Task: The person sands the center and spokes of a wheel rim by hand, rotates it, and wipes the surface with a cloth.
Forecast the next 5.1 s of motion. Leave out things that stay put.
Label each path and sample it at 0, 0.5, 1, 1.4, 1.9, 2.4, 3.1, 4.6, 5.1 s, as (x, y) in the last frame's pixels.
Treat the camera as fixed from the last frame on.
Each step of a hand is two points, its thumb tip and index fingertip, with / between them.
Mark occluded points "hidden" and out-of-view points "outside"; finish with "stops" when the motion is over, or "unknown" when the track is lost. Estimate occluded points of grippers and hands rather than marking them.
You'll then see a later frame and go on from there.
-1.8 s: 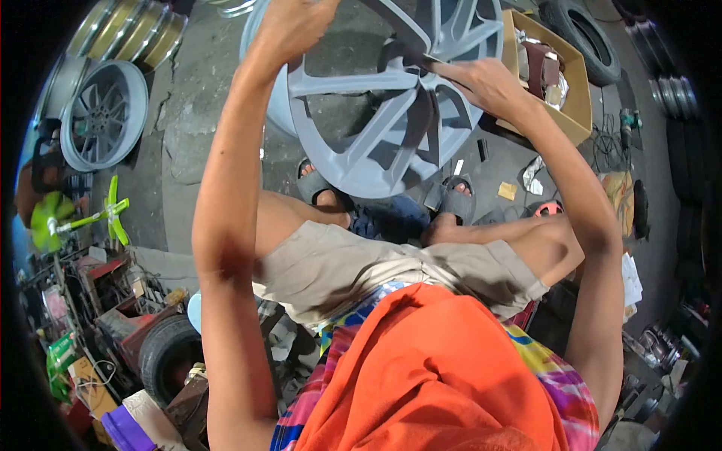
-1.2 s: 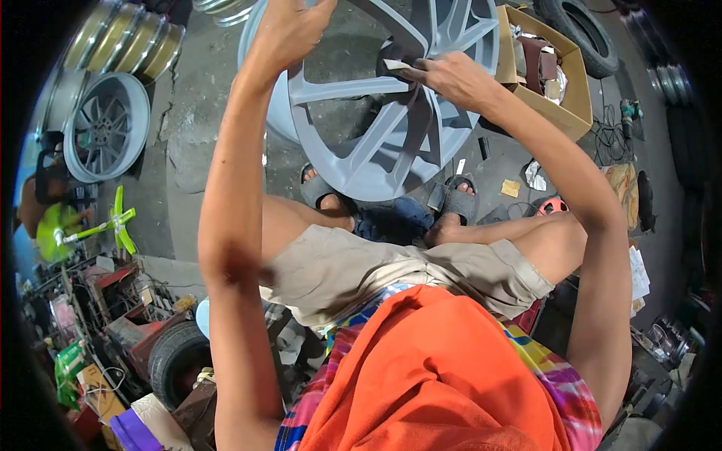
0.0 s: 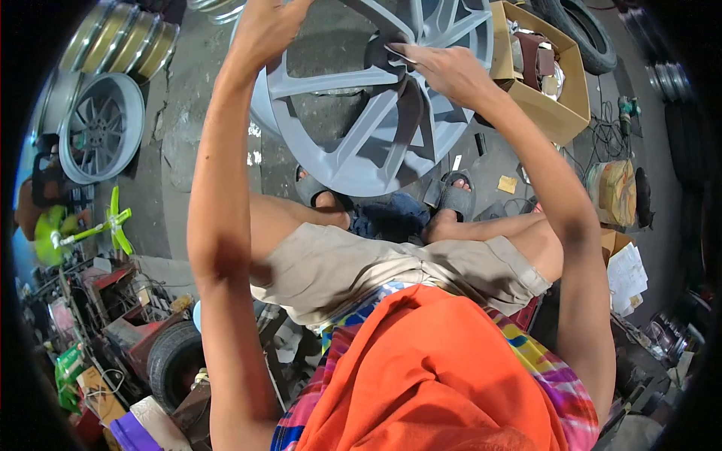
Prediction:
gray spoked wheel rim: (375, 74) (381, 68) (385, 68) (381, 71) (379, 73) (376, 74) (380, 78) (377, 72) (378, 94)
folded piece of sandpaper: (397, 51) (384, 51) (385, 58) (408, 63) (385, 68) (401, 68) (400, 67) (427, 127) (391, 164)
right hand: (416, 66)/(397, 47) (392, 65)/(379, 54) (385, 70)/(384, 67) (413, 72)/(426, 82) (390, 73)/(401, 84) (409, 72)/(406, 78) (403, 79)/(408, 75) (430, 118)/(416, 126) (400, 145)/(375, 161)

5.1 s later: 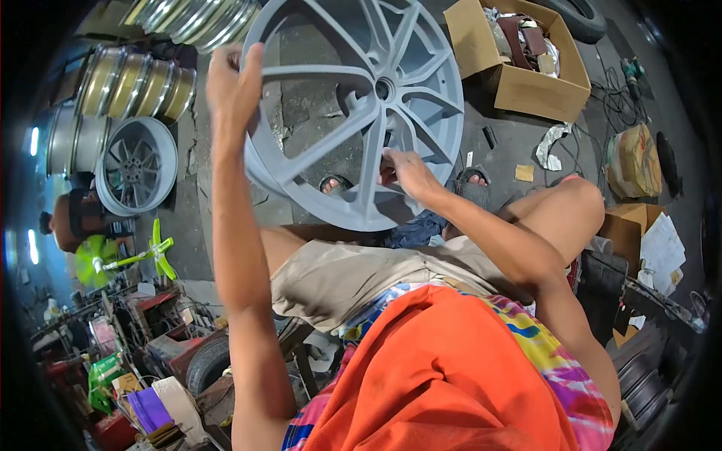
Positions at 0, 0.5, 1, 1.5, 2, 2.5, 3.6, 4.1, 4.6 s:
gray spoked wheel rim: (355, 104) (361, 80) (352, 89) (349, 86) (351, 88) (350, 88) (348, 88) stops
folded piece of sandpaper: (387, 165) (389, 68) (408, 94) (372, 65) (374, 69) (373, 70) (373, 61) (405, 81) (409, 75)
left hand: (262, 38)/(253, 56) outside (291, 7)/outside (287, 0)/outside outside outside outside (280, 2)/outside (273, 4)/outside
right hand: (390, 145)/(373, 164) (400, 81)/(396, 73) (413, 77)/(405, 100) (396, 73)/(396, 71) (376, 74)/(370, 75) (386, 73)/(382, 71) (394, 65)/(374, 58) (411, 95)/(402, 85) (408, 87)/(395, 75)

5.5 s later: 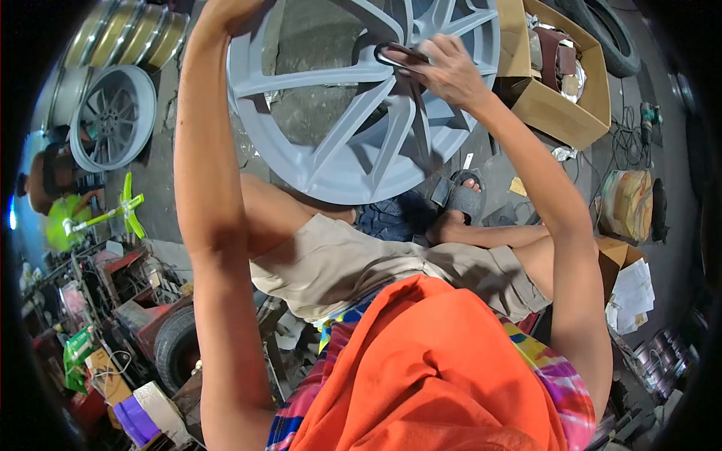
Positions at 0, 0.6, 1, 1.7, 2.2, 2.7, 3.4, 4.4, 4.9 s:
gray spoked wheel rim: (364, 74) (363, 72) (365, 71) (366, 75) (363, 76) (363, 78) (361, 78) (358, 85) (357, 89)
folded piece of sandpaper: (400, 55) (395, 53) (442, 60) (427, 74) (446, 85) (431, 76) (425, 67) (403, 76) (368, 66)
right hand: (410, 76)/(392, 56) (399, 71)/(376, 50) (433, 68)/(436, 57) (418, 87)/(431, 85) (438, 82)/(432, 82) (425, 82)/(417, 64) (426, 79)/(409, 56) (402, 80)/(394, 75) (361, 71)/(362, 71)

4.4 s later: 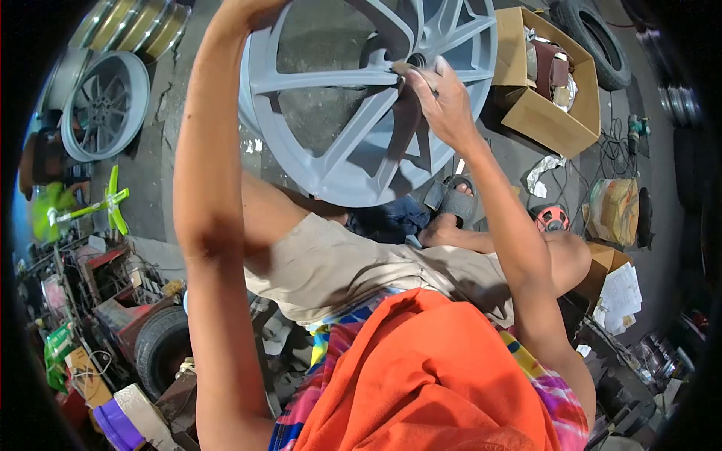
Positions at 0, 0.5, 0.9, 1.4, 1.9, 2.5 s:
folded piece of sandpaper: (413, 73) (380, 61) (382, 61) (413, 75) (386, 75) (405, 78)
right hand: (413, 77)/(403, 73) (374, 65)/(373, 66) (379, 66)/(380, 66) (417, 77)/(415, 78) (385, 83)/(376, 75) (398, 83)/(388, 80)

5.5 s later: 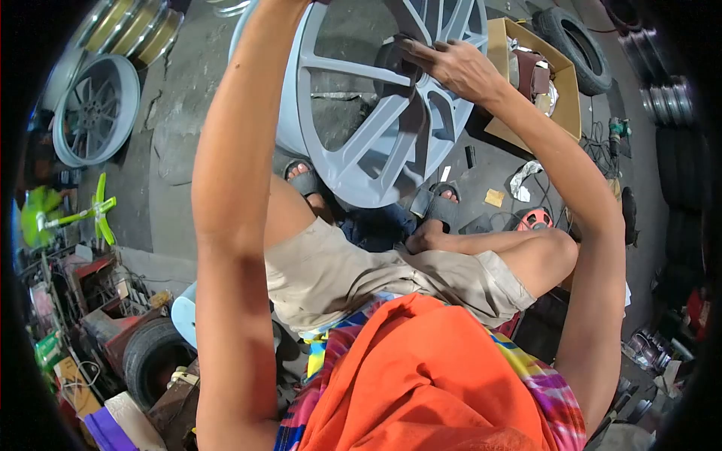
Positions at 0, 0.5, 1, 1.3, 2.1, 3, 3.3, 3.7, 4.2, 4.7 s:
gray spoked wheel rim: hidden (370, 78) (370, 78) (377, 80) (388, 84) (387, 85) (387, 80) (385, 79) (371, 84) (366, 78)
folded piece of sandpaper: hidden (421, 56) (443, 86) (421, 66) (416, 76) (417, 73) (466, 102) (431, 138) (422, 148) (382, 154)

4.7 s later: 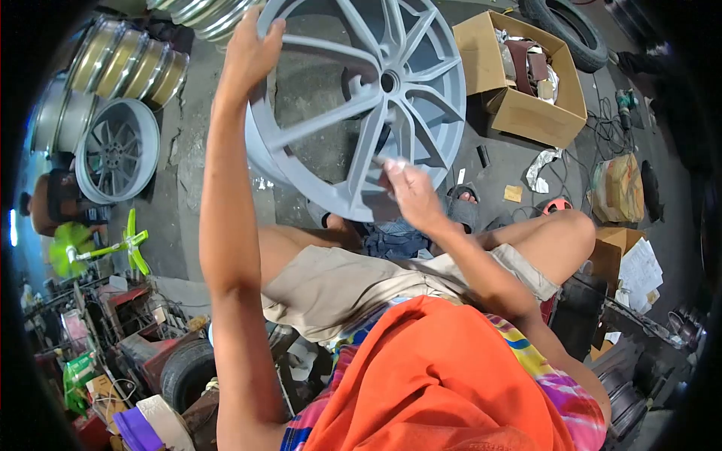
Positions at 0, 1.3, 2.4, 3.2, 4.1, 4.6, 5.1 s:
gray spoked wheel rim: (359, 97) (353, 109) (359, 110) (379, 97) (390, 81) (386, 91) (378, 98)
folded piece of sandpaper: (386, 165) (381, 102) (396, 103) (453, 132) (459, 136) (454, 125) (454, 130)
left hand: (275, 15)/(265, 13) (296, 22)/(297, 4) (304, 22)/(307, 4) (296, 6)/outside outside (318, 27)/(303, 13) (281, 52)/(273, 34)
right hand: (390, 165)/(377, 173) (383, 106)/(380, 106) (403, 107)/(402, 110) (444, 142)/(438, 147) (464, 128)/(461, 142) (443, 121)/(444, 127) (448, 132)/(443, 130)

